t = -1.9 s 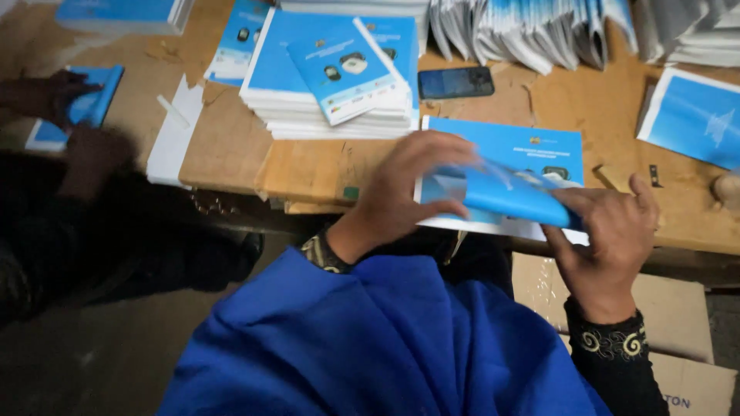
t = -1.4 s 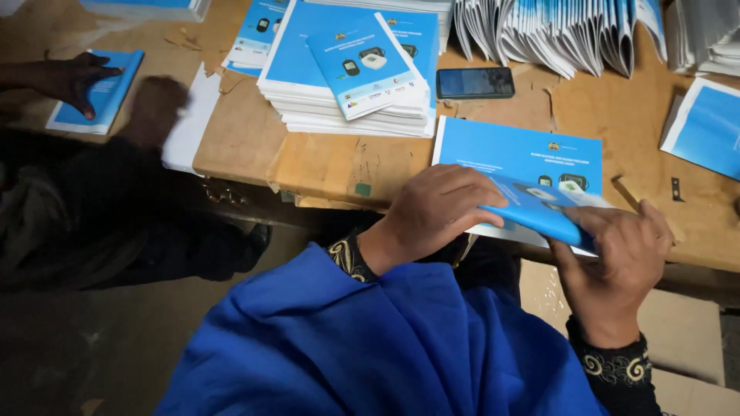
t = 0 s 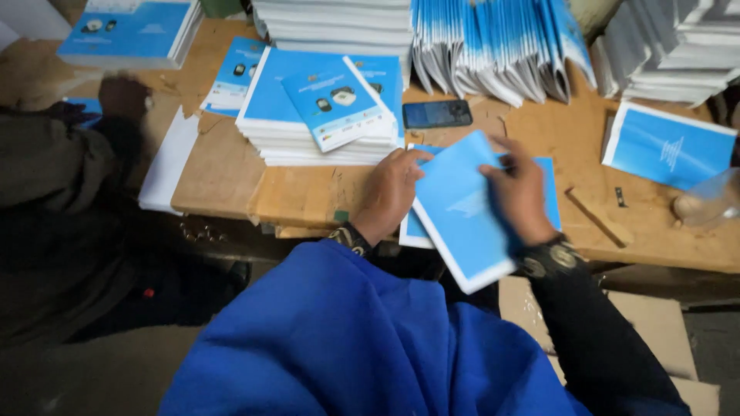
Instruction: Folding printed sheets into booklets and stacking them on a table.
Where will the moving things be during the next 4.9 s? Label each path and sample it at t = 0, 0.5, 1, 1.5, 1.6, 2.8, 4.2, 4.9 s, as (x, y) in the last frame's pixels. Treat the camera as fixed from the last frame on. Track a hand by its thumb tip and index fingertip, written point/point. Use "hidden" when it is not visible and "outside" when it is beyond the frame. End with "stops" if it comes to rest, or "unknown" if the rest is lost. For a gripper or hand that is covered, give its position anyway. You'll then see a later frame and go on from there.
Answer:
blue printed booklet sheet: (468, 210) (446, 203) (441, 192) (446, 195) (439, 199) (452, 200) (589, 70) (568, 44)
flat wooden creasing stick: (598, 217) (598, 217) (598, 217) (598, 217) (571, 212) (443, 141) (576, 206) (576, 206)
left hand: (420, 170)/(429, 161) (409, 175)/(422, 169) (402, 172)/(420, 165) (419, 165)/(409, 172) (415, 171)/(409, 177) (440, 188)/(422, 161) (415, 150)/(402, 130) (392, 180)/(402, 174)
right hand: (481, 165)/(496, 138) (440, 162)/(440, 139) (462, 199)/(472, 175) (506, 236)/(504, 217) (550, 226)/(557, 210) (442, 145)/(441, 133) (615, 121)/(619, 117) (568, 119)/(579, 90)

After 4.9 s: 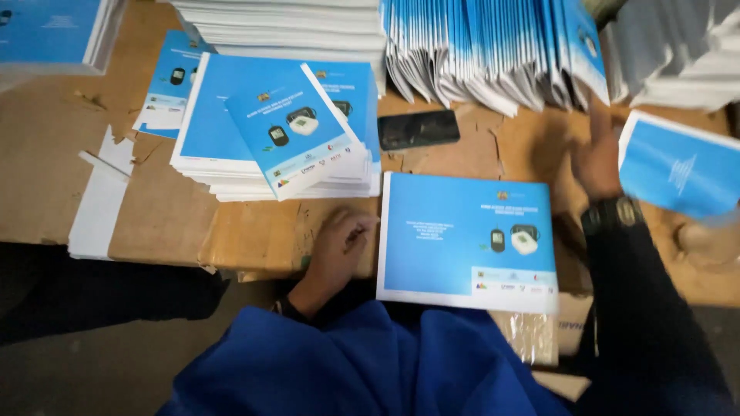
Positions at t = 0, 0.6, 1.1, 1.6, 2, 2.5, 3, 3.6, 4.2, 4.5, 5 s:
blue printed booklet sheet: (467, 243) (464, 243) (467, 242) (468, 243) (488, 262) (499, 235) (446, 238) (467, 279) (488, 322) (477, 348) (502, 322)
left hand: (365, 232)/(376, 222) (383, 262)/(384, 240) (373, 254)/(379, 232) (381, 252)/(392, 237) (435, 250)/(449, 254) (415, 245)/(400, 237) (451, 306)/(432, 283) (391, 260)/(383, 214) (455, 368)/(446, 364) (449, 377)/(441, 382) (409, 319)/(413, 320)
right hand: (573, 141)/(587, 105) (441, 310)/(440, 288) (437, 310)/(439, 291) (437, 313)/(440, 289) (537, 310)/(545, 296) (543, 271)/(564, 260) (438, 342)/(445, 302) (487, 342)/(511, 308) (477, 348)/(500, 340) (458, 380)/(470, 365) (533, 306)/(561, 317)

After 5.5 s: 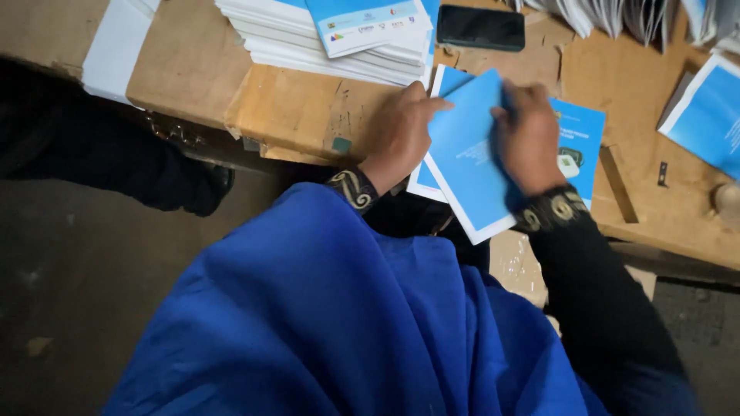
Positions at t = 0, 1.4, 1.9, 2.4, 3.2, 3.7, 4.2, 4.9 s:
blue printed booklet sheet: (474, 156) (502, 154) (671, 57) outside hidden hidden hidden hidden
blue printed booklet sheet: (567, 144) (567, 144) (567, 144) (567, 144) (556, 154) (582, 197) outside outside
left hand: (428, 116)/(447, 107) (440, 95)/(462, 58) (465, 120)/(447, 71) (443, 124)/(457, 103) (415, 144)/(423, 126) (417, 146)/(425, 122) (465, 110)/(491, 82) (544, 80)/(542, 65)
right hand: (497, 109)/(506, 86) (544, 206)/(575, 175) (683, 141)/(662, 146) (667, 44)/(664, 38) (506, 204)/(506, 191) (508, 206)/(507, 193) (496, 217)/(512, 191) (738, 208)/outside

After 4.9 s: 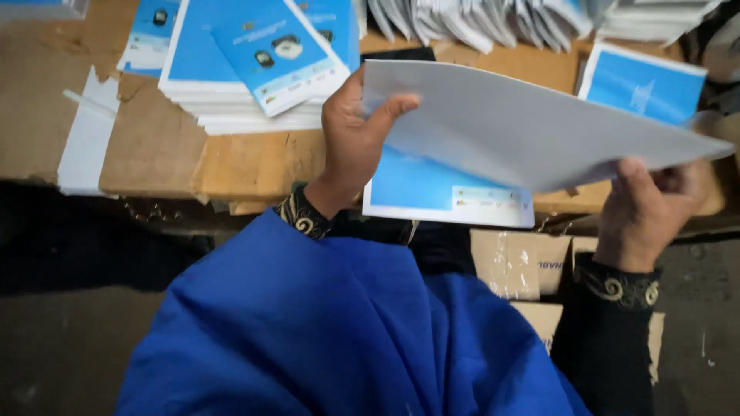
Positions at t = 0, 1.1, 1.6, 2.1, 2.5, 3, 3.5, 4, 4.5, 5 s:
blue printed booklet sheet: (532, 127) (441, 179) (474, 183) (466, 204) (462, 213) (460, 190) (419, 177) (428, 175) stops
flat wooden creasing stick: (550, 163) (550, 163) (550, 163) (550, 163) (550, 163) (550, 163) (550, 163) (550, 163) (554, 152) (472, 161)
left hand: (414, 97)/(410, 87) (407, 170)/(413, 149) (446, 223)/(449, 184) (440, 199)/(429, 200) (427, 193)/(423, 185) (394, 156)/(396, 160) (376, 153)/(387, 145) (373, 152)/(389, 146) (396, 178)/(383, 148) (396, 180)/(383, 146)
right hand: (617, 159)/(646, 156) (463, 199)/(454, 175) (474, 199)/(488, 183) (454, 222)/(478, 198) (481, 204)/(492, 205) (482, 151)/(496, 127) (422, 147)/(420, 127) (483, 207)/(483, 188) (554, 150)/(559, 139) (471, 162)/(468, 150)

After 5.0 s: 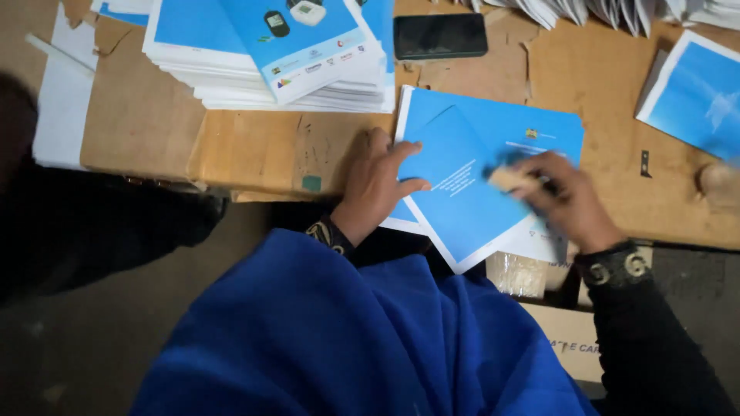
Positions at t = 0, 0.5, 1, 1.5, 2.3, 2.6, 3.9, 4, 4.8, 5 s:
blue printed booklet sheet: (459, 187) (460, 183) (459, 184) (495, 136) outside hidden hidden hidden hidden hidden
blue printed booklet sheet: (520, 144) (520, 144) (520, 144) (520, 144) (520, 144) (483, 170) (593, 221) (572, 190) (485, 201) (485, 253)
flat wooden creasing stick: (520, 183) (466, 99) (574, 215) (609, 219) stops
left hand: (426, 187)/(418, 145) (426, 183)/(421, 142) (420, 178)/(418, 140) (404, 130)/(402, 102) (375, 156)/(381, 139) (385, 168)/(397, 143) (463, 161)/(449, 138) (438, 164)/(432, 131) (433, 171)/(427, 124) (442, 183)/(452, 154)
right hand: (521, 187)/(520, 170) (468, 108)/(461, 89) (572, 228)/(569, 212) (556, 212)/(557, 193) (644, 60)/(655, 53) (504, 205)/(503, 186) (647, 217)/(698, 214) (588, 212)/(618, 199) (521, 248)/(498, 229) (514, 264)/(514, 237)

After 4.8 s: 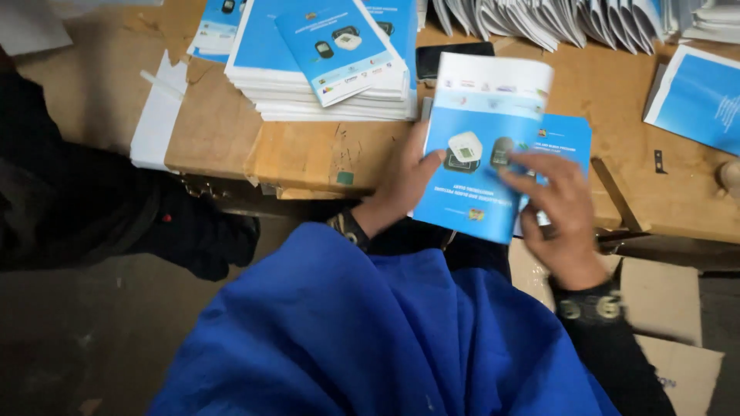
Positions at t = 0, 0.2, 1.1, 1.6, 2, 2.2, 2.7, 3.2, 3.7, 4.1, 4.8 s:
blue printed booklet sheet: (483, 148) (490, 190) (520, 192) (500, 221) (506, 202) (492, 184) (472, 173) (481, 179) (477, 176) (479, 186) (479, 179)
flat wooden creasing stick: (614, 193) (614, 193) (614, 193) (614, 193) (614, 193) (614, 193) (614, 193) (614, 193) (565, 172) (480, 118) (575, 204)
left hand: (446, 150)/(440, 114) (454, 157)/(463, 139) (485, 208)/(479, 202) (470, 214)/(464, 199) (438, 177)/(439, 175) (431, 152)/(433, 156) (437, 138)/(426, 142) (437, 139)/(428, 147) (477, 189)/(451, 135) stops
right hand: (525, 199)/(499, 174) (515, 203)/(514, 182) (519, 207)/(534, 191) (511, 225)/(518, 219) (530, 182)/(543, 177) (511, 147)/(523, 123) (485, 157)/(487, 128) (558, 198)/(558, 183) (575, 185)/(563, 167) (503, 123)/(476, 104) (590, 207)/(582, 201)

